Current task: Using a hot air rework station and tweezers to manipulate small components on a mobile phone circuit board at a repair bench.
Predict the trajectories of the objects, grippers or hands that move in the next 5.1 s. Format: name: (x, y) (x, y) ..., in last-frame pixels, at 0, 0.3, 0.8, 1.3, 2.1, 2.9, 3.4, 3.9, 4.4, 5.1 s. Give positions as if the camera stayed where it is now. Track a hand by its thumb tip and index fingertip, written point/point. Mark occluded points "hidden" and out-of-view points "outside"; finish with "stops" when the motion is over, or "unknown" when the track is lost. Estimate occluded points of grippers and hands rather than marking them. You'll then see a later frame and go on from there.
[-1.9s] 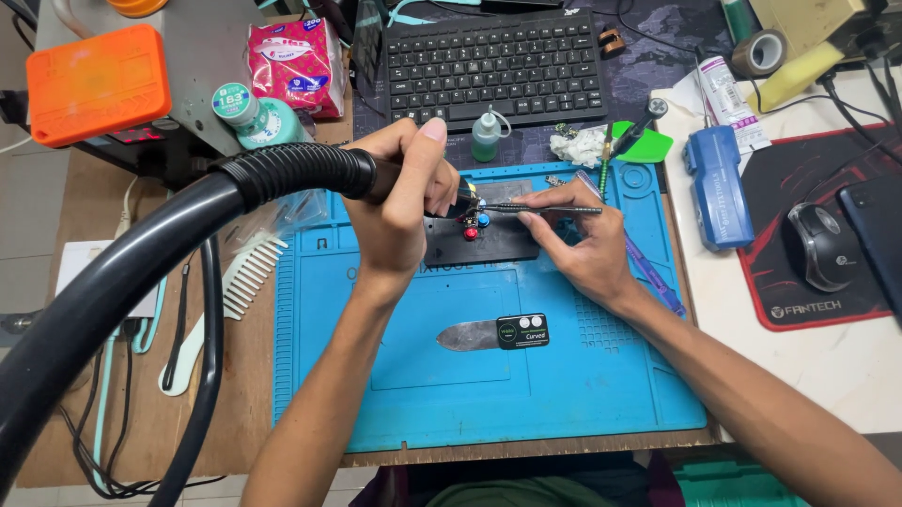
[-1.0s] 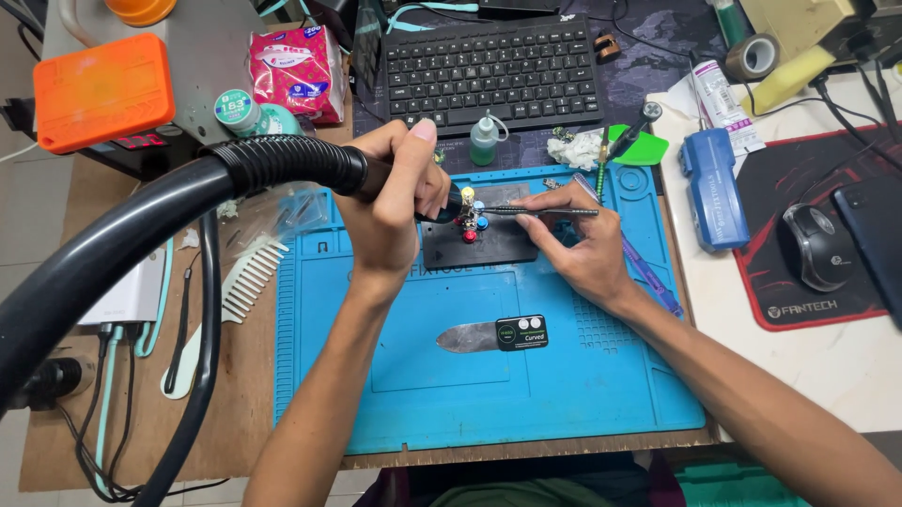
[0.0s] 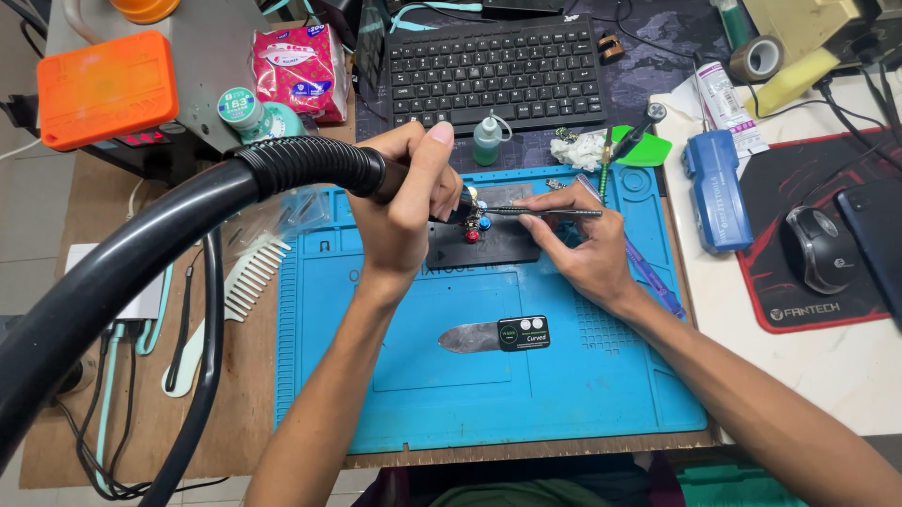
black hot air gun with hose: (390, 180) (393, 179) (391, 180) (371, 180) (108, 178) (113, 182) (167, 177) (325, 168) (383, 150) (384, 157)
dark metal tweezers: (543, 211) (543, 212) (543, 212) (546, 210) (382, 188) (362, 191) (459, 172) (539, 192) (530, 205) (529, 206)
left hand: (447, 126)/(436, 202) (449, 125)/(438, 202) (448, 123)/(437, 200) (433, 124)/(425, 201) (160, 119)/(175, 185) (161, 120)/(182, 189) (215, 116)/(226, 186) (382, 122)/(365, 188) (442, 107)/(413, 176) (440, 109)/(411, 178)
right hand: (523, 218)/(530, 205) (523, 218)/(530, 205) (525, 216)/(531, 206) (529, 215)/(534, 205) (367, 198)/(372, 193) (349, 203)/(355, 195) (439, 181)/(439, 169) (525, 199)/(532, 188) (515, 214)/(519, 202) (512, 215)/(518, 200)

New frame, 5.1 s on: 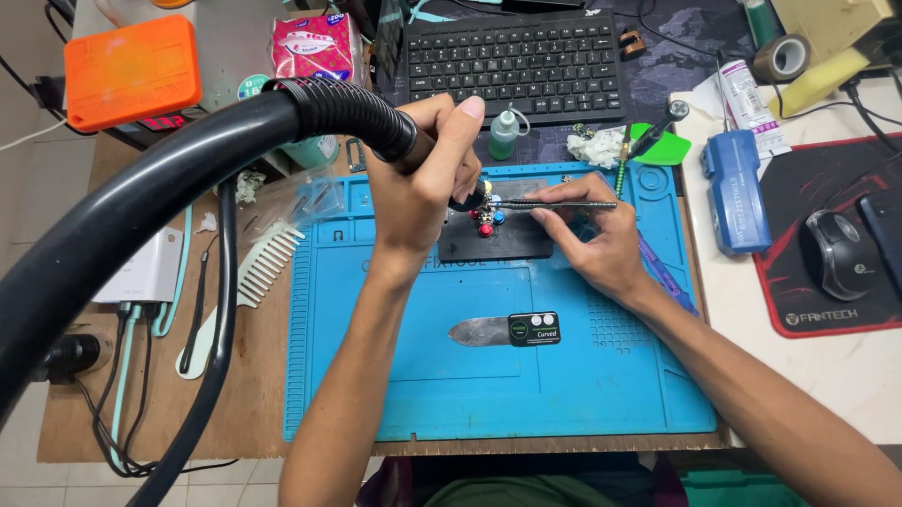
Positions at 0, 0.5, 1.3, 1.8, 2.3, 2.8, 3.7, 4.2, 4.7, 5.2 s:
black hot air gun with hose: (419, 151) (413, 153) (412, 159) (414, 161) (416, 163) (414, 160) (417, 162) (416, 160) (392, 159) (176, 156)
dark metal tweezers: (554, 204) (557, 205) (555, 204) (556, 206) (557, 202) (558, 204) (551, 206) (551, 208) (556, 205) (484, 187)
left hand: (478, 103)/(444, 172) (476, 104)/(456, 181) (476, 110)/(455, 189) (478, 116)/(453, 193) (481, 116)/(456, 194) (476, 113)/(450, 189) (479, 112)/(458, 189) (475, 110)/(457, 188) (454, 104)/(436, 184) (226, 92)/(237, 163)
right hand: (537, 213)/(543, 198) (534, 211)/(541, 199) (537, 212)/(544, 199) (538, 211)/(544, 198) (536, 210)/(543, 198) (538, 212)/(545, 198) (533, 212)/(538, 200) (532, 214)/(537, 201) (535, 210)/(544, 201) (467, 195)/(468, 185)

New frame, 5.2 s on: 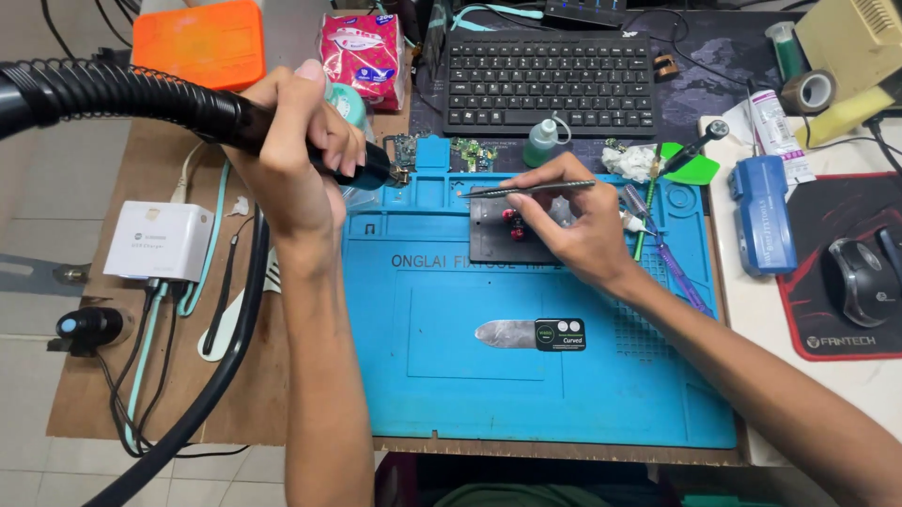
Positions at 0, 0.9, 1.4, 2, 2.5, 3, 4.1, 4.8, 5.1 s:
black hot air gun with hose: (261, 130) (236, 131) (374, 133) (476, 135) (482, 137) (480, 141) (480, 145) (478, 142) (488, 146)
dark metal tweezers: (530, 189) (428, 160) (583, 186) (600, 201) (598, 202) (593, 205) stops
left hand: (316, 73)/(314, 142) (283, 74)/(282, 145) (430, 89)/(413, 156) (539, 97)/(505, 161) (545, 101)/(508, 162) (545, 98)/(515, 168) (544, 102)/(516, 173) (540, 99)/(515, 171) (549, 100)/(524, 171)
right hand: (513, 196)/(514, 186) (416, 171)/(422, 165) (566, 193)/(571, 179) (584, 208)/(591, 198) (581, 209)/(587, 198) (576, 211)/(584, 199) stops

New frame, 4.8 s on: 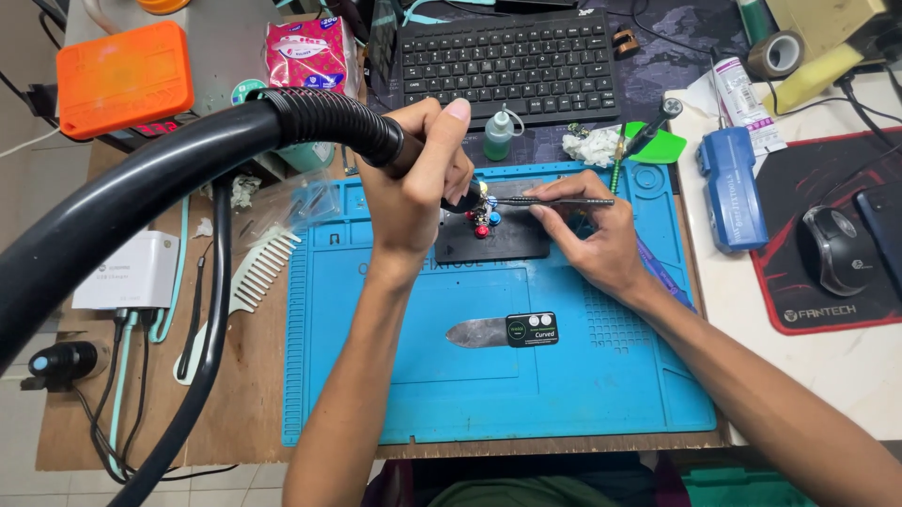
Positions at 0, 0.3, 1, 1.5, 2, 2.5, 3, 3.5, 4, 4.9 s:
black hot air gun with hose: (406, 154) (418, 157) (416, 156) (424, 157) (404, 153) (419, 159) (409, 157) (412, 159) (412, 159) (293, 154)
left hand: (464, 103)/(450, 180) (474, 103)/(459, 179) (471, 108)/(442, 172) (479, 112)/(453, 176) (461, 107)/(434, 175) (472, 111)/(448, 178) (463, 108)/(435, 174) (465, 109)/(442, 177) (467, 110)/(440, 178) (353, 104)/(344, 170)

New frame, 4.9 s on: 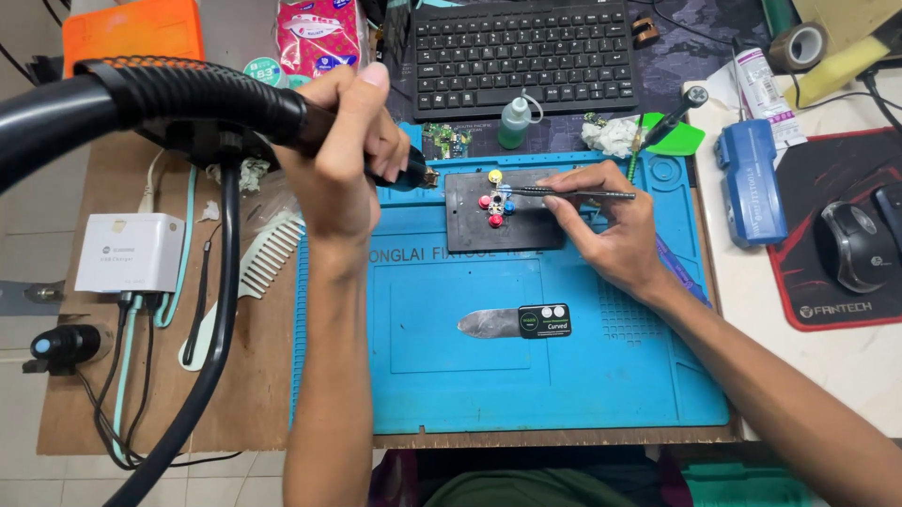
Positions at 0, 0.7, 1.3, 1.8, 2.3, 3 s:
black hot air gun with hose: (314, 128) (147, 152) (137, 151) (149, 152) (184, 148) (183, 146)
dark metal tweezers: (569, 193) (396, 161) (383, 159) (384, 168) (384, 168) (390, 159)
left hand: (379, 77)/(365, 148) (198, 84)/(215, 158) (186, 87)/(206, 160) (197, 87)/(207, 160) (224, 93)/(242, 160) (223, 90)/(240, 158)
right hand: (549, 201)/(555, 189) (382, 172)/(388, 167) (374, 171)/(380, 163) (375, 179)/(378, 171) (377, 179)/(380, 171) (382, 168)/(388, 162)

